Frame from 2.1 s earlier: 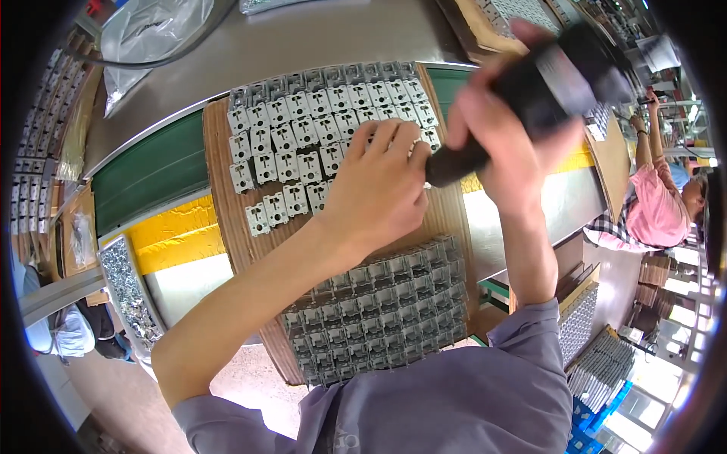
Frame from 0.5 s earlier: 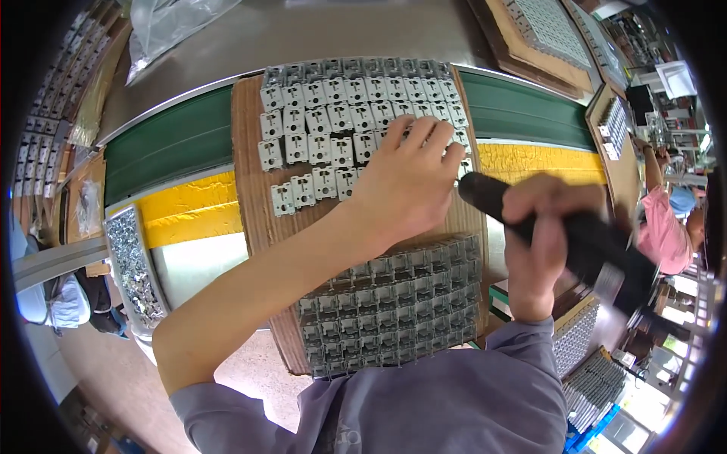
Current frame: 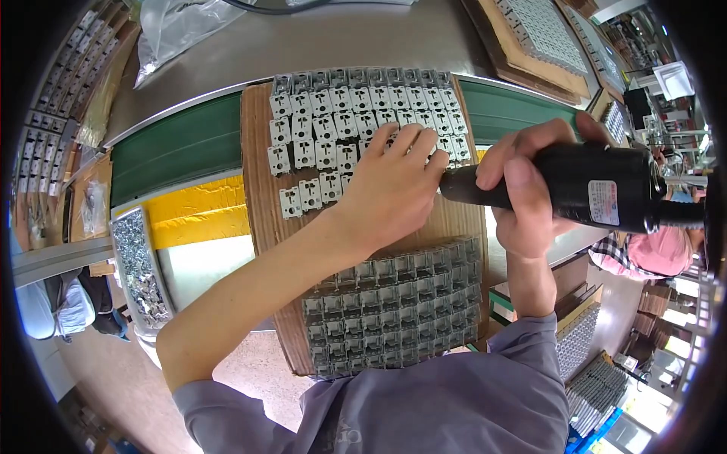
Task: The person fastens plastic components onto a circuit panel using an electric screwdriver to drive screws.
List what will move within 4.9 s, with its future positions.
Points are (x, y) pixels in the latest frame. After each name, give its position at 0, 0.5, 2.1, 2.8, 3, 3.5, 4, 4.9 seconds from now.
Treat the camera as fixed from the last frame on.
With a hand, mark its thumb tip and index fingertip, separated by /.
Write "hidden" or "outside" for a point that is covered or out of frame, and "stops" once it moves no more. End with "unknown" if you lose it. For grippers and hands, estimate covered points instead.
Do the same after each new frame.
black electric screwdriver: (562, 184) (547, 253) (495, 122) (489, 233) (501, 167) (448, 127) (437, 161) (448, 133)
left hand: (428, 181)/(431, 163) (429, 188)/(434, 167) (394, 188)/(394, 168) (393, 192)/(396, 170) (379, 194)/(384, 169) (374, 188)/(377, 171) (358, 195)/(363, 172) (360, 206)/(358, 177)
right hand: (508, 158)/(576, 97) (501, 236)/(547, 178) (427, 102)/(462, 17) (453, 210)/(516, 120) (472, 145)/(536, 39) (403, 135)/(411, 77) (390, 147)/(457, 13) (425, 94)/outside

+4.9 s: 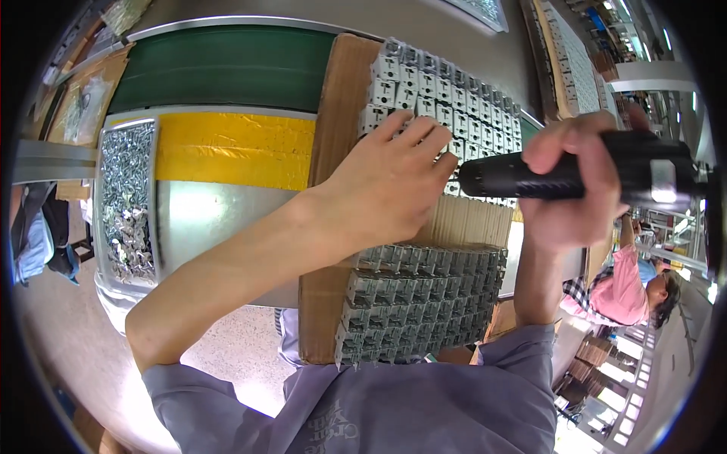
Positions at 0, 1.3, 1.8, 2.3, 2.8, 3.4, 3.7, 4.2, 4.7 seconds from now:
black electric screwdriver: (579, 173) (570, 161) (583, 178) (577, 180) (562, 178) (568, 187) (569, 145) (563, 134) (565, 170)
left hand: (420, 195)/(432, 167) (392, 182)/(406, 153) (403, 172)/(417, 149) (401, 169)/(415, 150) (397, 178)/(413, 150) (400, 178)/(415, 149) (405, 179)/(421, 148) (405, 172)/(416, 151) (402, 176)/(413, 152)
right hand: (588, 145)/(613, 90) (574, 153)/(614, 74) (659, 258)/(666, 89) (648, 246)/(645, 87) (643, 243)/(640, 98) (638, 250)/(633, 90) (655, 207)/(605, 50) (665, 190)/(585, 25) (652, 229)/(628, 86)

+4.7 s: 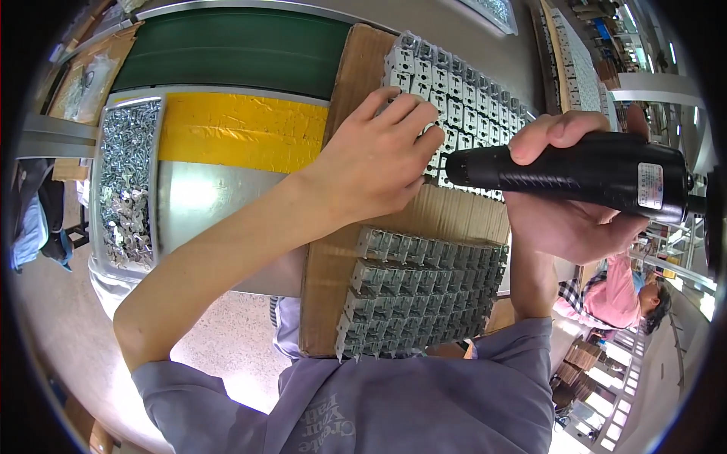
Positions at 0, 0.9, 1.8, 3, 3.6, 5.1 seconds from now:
black electric screwdriver: (574, 173) (570, 160) (549, 215) (567, 229) stops
small gray plate component with holes: hidden hidden (422, 190) (548, 250) (529, 246) (512, 230)
clear plastic component housing: hidden hidden (415, 195) (469, 241) (473, 248) (516, 282)
left hand: (416, 167)/(429, 145) (411, 172)/(429, 141) (419, 216)/(442, 176) (468, 268)/(486, 223) (469, 262)/(490, 227) (523, 222)/(503, 206)
right hand: (655, 231)/(641, 100) (660, 251)/(633, 88) (544, 213)/(560, 200) (562, 245)/(558, 259) (541, 243)/(537, 255) (515, 295)/(530, 298)

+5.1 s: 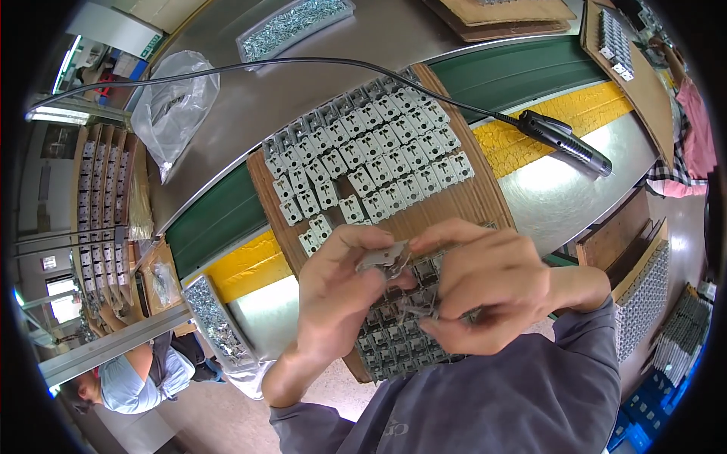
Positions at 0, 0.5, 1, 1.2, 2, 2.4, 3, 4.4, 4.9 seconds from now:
small gray plate component with holes: (384, 260) (383, 250) (380, 270) (381, 272) (401, 275) (409, 297) (393, 314) (402, 314) (417, 321)
clear plastic component housing: (416, 306) (388, 338) (434, 262) (421, 274) (409, 290) (405, 311) hidden hidden hidden
left hand: (361, 261)/(385, 231) (389, 266)/(393, 229) (391, 292)/(386, 234) (395, 292)/(394, 240) (379, 303)/(390, 244) (409, 345)/(400, 279) (407, 324)/(394, 289) (409, 330)/(397, 293) (427, 346)/(420, 309)
right hand: (427, 317)/(453, 314) (406, 339)/(431, 335) (446, 276)/(474, 276) (424, 289)/(453, 288) (429, 293)/(449, 283) (427, 315)/(447, 304) (412, 320)/(424, 321) (421, 331)/(435, 325) (426, 341)/(445, 334)

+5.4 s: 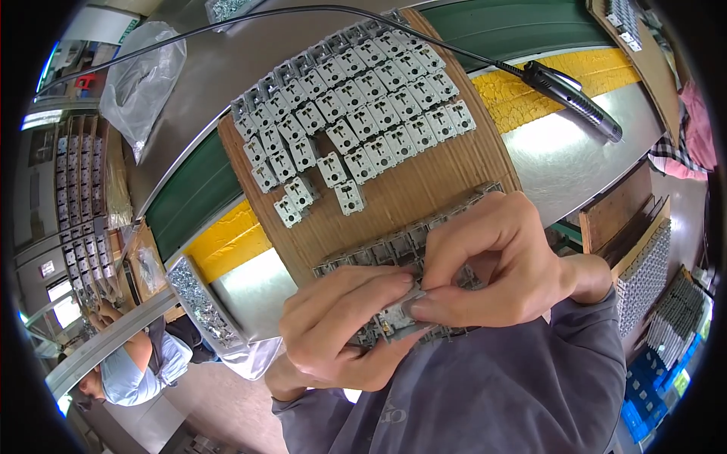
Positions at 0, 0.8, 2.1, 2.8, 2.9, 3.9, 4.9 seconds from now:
black electric screwdriver: (574, 100) (574, 100) (574, 100) (574, 100) (574, 100) (574, 100) (605, 50)
small gray plate component with holes: (400, 313) (405, 267) (262, 264) (306, 190) (306, 189) (312, 191) (312, 191)
clear plastic component housing: (402, 327) (410, 255) (278, 266) hidden hidden hidden hidden
left hand: (417, 318)/(404, 274) (400, 266)/(383, 231) (282, 269)/(244, 242) (334, 195)/(315, 197) (335, 195)/(316, 198) (343, 220)/(300, 164) (357, 179)/(340, 157)
right hand: (419, 311)/(440, 306) (441, 254)/(400, 222) (370, 208)/(344, 167) (377, 185)/(355, 170) (377, 185)/(355, 170) (539, 95)/(543, 41) unknown

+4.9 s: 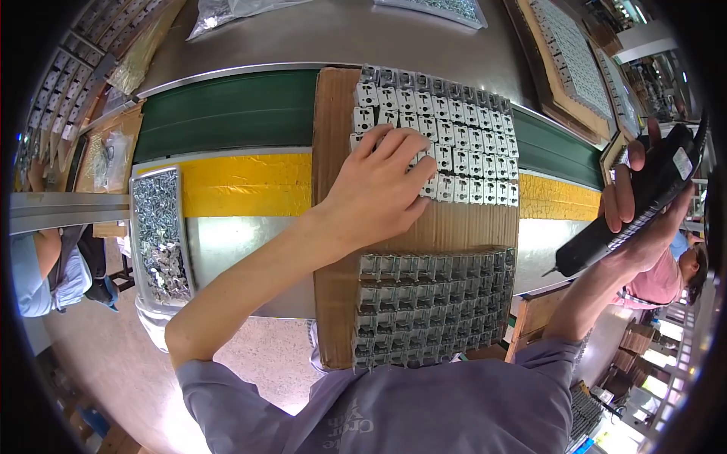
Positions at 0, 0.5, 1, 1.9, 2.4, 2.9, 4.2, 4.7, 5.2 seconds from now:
black electric screwdriver: (630, 204) (579, 186) (528, 125) (478, 116) (474, 148) (409, 178) (354, 188) (362, 188) (389, 174)
left hand: (423, 197)/(428, 172) (416, 204)/(418, 169) (402, 198)/(410, 172) (409, 191)/(414, 171) (400, 200)/(403, 170) (399, 191)/(408, 168) (409, 194)/(413, 170) (395, 192)/(398, 165) (387, 188)/(395, 163)
right hand: (685, 184)/(644, 115) (627, 174)/(644, 104) (491, 117)/(545, 49) (465, 103)/(498, 31) (590, 131)/(605, 62) (637, 238)/(619, 67) (649, 228)/(563, 42) (663, 205)/(620, 58) (462, 124)/(513, 21)

